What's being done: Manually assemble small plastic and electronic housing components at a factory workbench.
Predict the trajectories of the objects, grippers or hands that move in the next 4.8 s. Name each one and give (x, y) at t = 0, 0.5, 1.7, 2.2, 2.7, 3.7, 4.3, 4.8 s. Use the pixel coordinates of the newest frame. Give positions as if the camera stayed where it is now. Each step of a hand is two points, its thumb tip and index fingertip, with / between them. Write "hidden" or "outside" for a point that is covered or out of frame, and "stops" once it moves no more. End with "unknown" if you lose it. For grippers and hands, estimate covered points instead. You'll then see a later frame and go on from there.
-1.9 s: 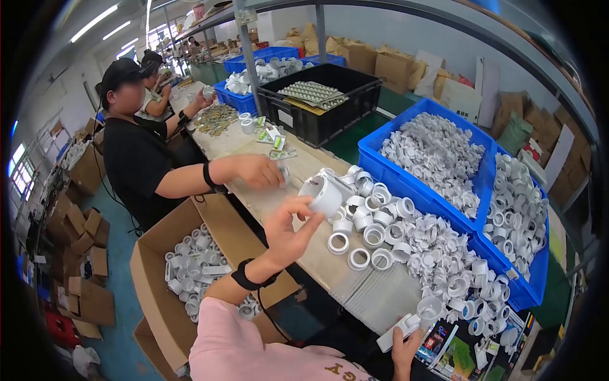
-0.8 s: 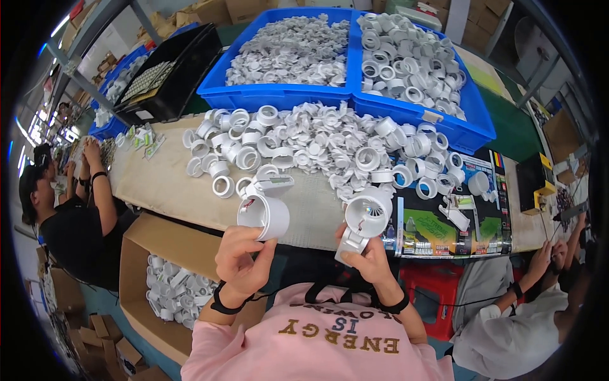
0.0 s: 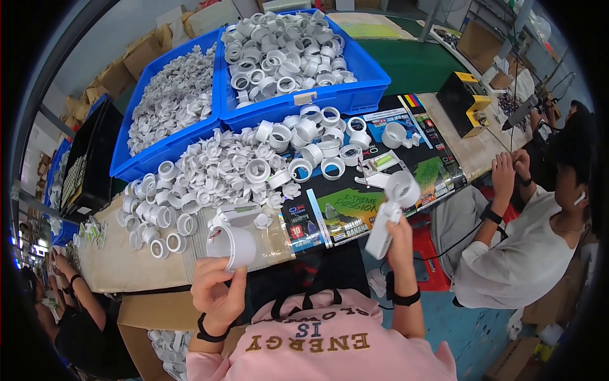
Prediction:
white handheld fan housing with handle: (392, 210) (434, 169) stops
white handheld fan housing with handle: (233, 238) (260, 245) (366, 217) (476, 167) (458, 168) (450, 169) stops
white motor ring with fan blade and wire: hidden hidden hidden hidden hidden (352, 155) (352, 155) (352, 201)
left hand: (241, 268)/(228, 274) (270, 274)/(261, 277) (329, 258)/(328, 241) (283, 241)/(282, 236) (285, 241)/(285, 239) (287, 243)/(287, 240) (261, 225)/(258, 212) (269, 226)/(269, 208)
right hand: (386, 223)/(382, 207) (442, 165)/(431, 162) (380, 236)/(375, 219) (462, 176)/(471, 178) (439, 174)/(453, 184) (379, 198)/(383, 194) (346, 164)/(352, 142) (374, 185)/(338, 189)

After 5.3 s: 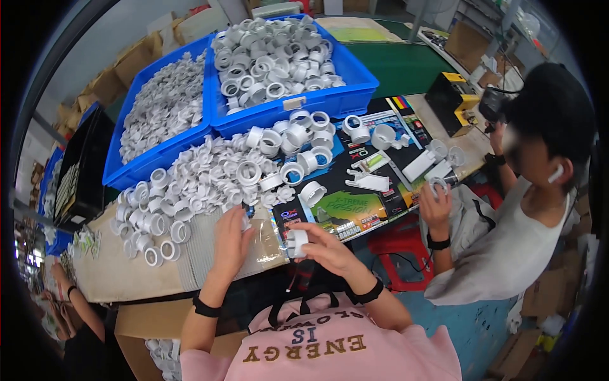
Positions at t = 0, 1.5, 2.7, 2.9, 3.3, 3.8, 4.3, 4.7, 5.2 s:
white handheld fan housing with handle: (443, 167) (443, 167) (443, 167) (443, 167) (443, 167) (443, 167) (443, 167) (491, 143) (487, 144)
white motor ring with fan blade and wire: (297, 244) (293, 257) (269, 256) (276, 255) (272, 263) (267, 275) (290, 247) stops
white plastic cover ring: hidden (321, 176) (314, 210) (288, 255) (275, 261) (287, 273) (310, 249) stops
left hand: (252, 230)/(244, 210) (277, 237)/(301, 229) (244, 237)/(272, 239) (252, 240)/(273, 242) (262, 253)/(274, 248) (264, 268)/(272, 255) (297, 239)/(298, 237) (298, 242)/(299, 238) (298, 245)/(298, 239)
right hand: (303, 248)/(291, 227) (294, 272)/(296, 240) (324, 215)/(327, 217) (299, 263)/(303, 242) (288, 279)/(288, 241) (287, 295)/(286, 255) (464, 185)/(476, 171) (482, 166)/(486, 156) (480, 175)/(484, 163)

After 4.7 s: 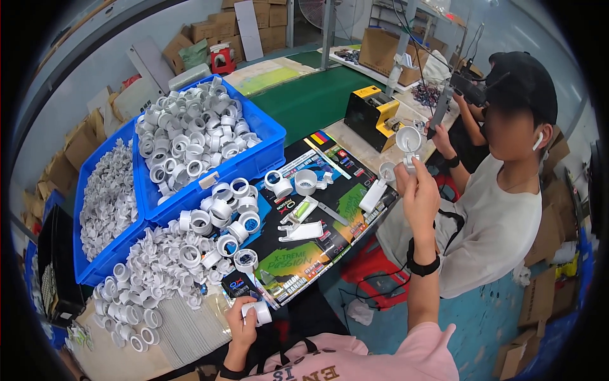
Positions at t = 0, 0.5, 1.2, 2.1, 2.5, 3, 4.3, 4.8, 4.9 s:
white handheld fan housing with handle: (410, 150) (411, 150) (426, 151) (426, 151) (426, 151) (426, 151) (347, 205) stops
left hand: (252, 308)/(254, 302) (252, 310)/(253, 304) (255, 315)/(253, 308) (254, 314)/(254, 307) (254, 312)/(253, 306) (256, 311)/(255, 305) (262, 316)/(258, 309) stops
right hand: (411, 175)/(413, 161) (413, 183)/(414, 168) (394, 188)/(395, 176) (384, 197)/(384, 184) (356, 239)/(354, 229) (333, 228)/(335, 212) (328, 223)/(353, 208) (327, 230)/(355, 217) (326, 233)/(352, 217)

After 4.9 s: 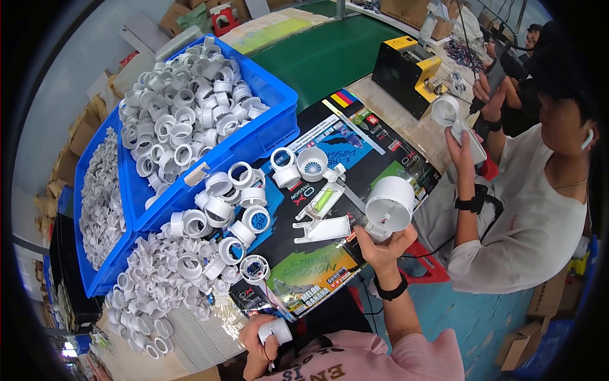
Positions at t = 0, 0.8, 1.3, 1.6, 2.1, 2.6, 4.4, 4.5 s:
white handheld fan housing with handle: (388, 210) (395, 186) (183, 380) outside (125, 366) (112, 378) stops
white motor ring with fan blade and wire: (268, 332) (274, 341) outside outside outside (209, 372) (221, 373) (218, 370)
white plastic cover ring: (282, 331) (288, 339) (261, 376) outside (207, 376) (220, 365) (231, 365) (228, 363)
left hand: (275, 334)/(270, 319) (288, 325)/(286, 314) (250, 360)/(249, 335) (181, 377)/(194, 371) (136, 365)/(143, 368) (201, 361)/(219, 342) (211, 352)/(228, 347) (211, 353)/(222, 347)
right hand: (355, 229)/(391, 215) (379, 196)/(407, 179) (236, 343)/(219, 324) (245, 319)/(234, 307) (260, 303)/(256, 298) (247, 356)/(227, 335) (276, 358)/(264, 349) (285, 348)/(273, 337)

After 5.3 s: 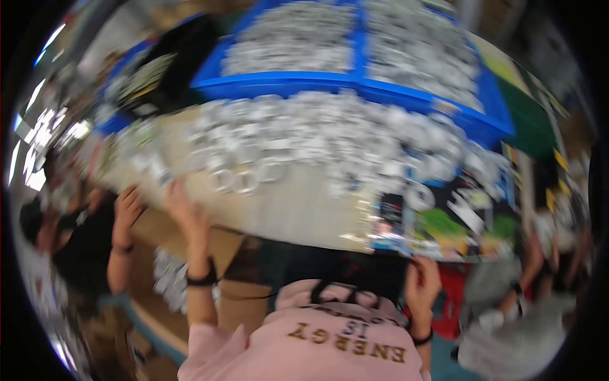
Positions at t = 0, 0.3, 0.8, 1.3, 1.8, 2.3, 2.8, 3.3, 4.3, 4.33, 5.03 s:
white handle shells with green battery: (469, 208) (469, 208) (469, 208) (469, 208) (469, 208) (466, 193) (438, 213) (398, 243) (289, 225) (270, 225) (139, 172)
small white plastic piece: hidden hidden hidden (496, 188) (515, 198) (515, 198) (515, 198) (509, 196) (311, 229) (291, 226) hidden
left hand: (193, 205)/(180, 182) (286, 239)/(284, 218) (336, 259)/(341, 243) (378, 262)/(384, 244) (412, 209)/(420, 178) (408, 216)/(423, 188) (432, 243)/(431, 228) (411, 252)/(412, 242) (300, 223)/(294, 207) (281, 218)/(274, 205) (144, 173)/(137, 190)
right hand: (414, 268)/(417, 258) (469, 236)/(475, 228) (477, 210)/(483, 199) (493, 188)/(499, 188) (484, 202)/(483, 184) (464, 205)/(477, 191) (433, 232)/(448, 214) (499, 205)/(510, 205) (332, 258)/(337, 216) (327, 258)/(331, 217) (410, 239)/(411, 235)

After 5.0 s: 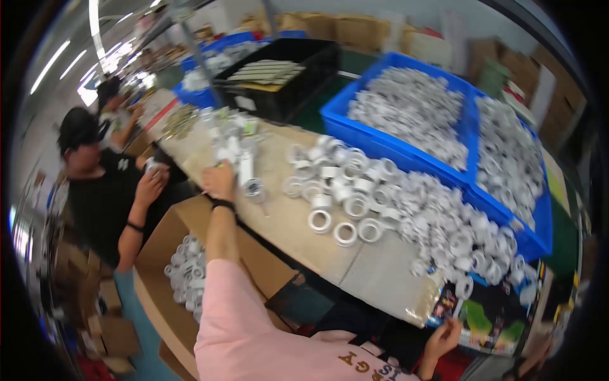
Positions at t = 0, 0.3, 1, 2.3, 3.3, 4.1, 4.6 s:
white fan head shell with grille: (529, 293) (529, 293) (526, 289) (424, 325) hidden hidden hidden
white motor ring with wire: (463, 288) (463, 288) (463, 288) (463, 288) (463, 288) (464, 285) (452, 319)
left hand: (222, 161)/(206, 172) (213, 170)/(212, 156) (306, 257)/(306, 239) (419, 312)/(425, 287) (198, 152)/(193, 157) (368, 276)/(375, 253) (408, 268)/(415, 255)
right hand: (447, 323)/(449, 320) (438, 319)/(439, 315) (519, 287)/(537, 287) (401, 337)/(423, 306) (451, 318)/(459, 312) (454, 291)/(473, 277) (447, 326)/(460, 305)

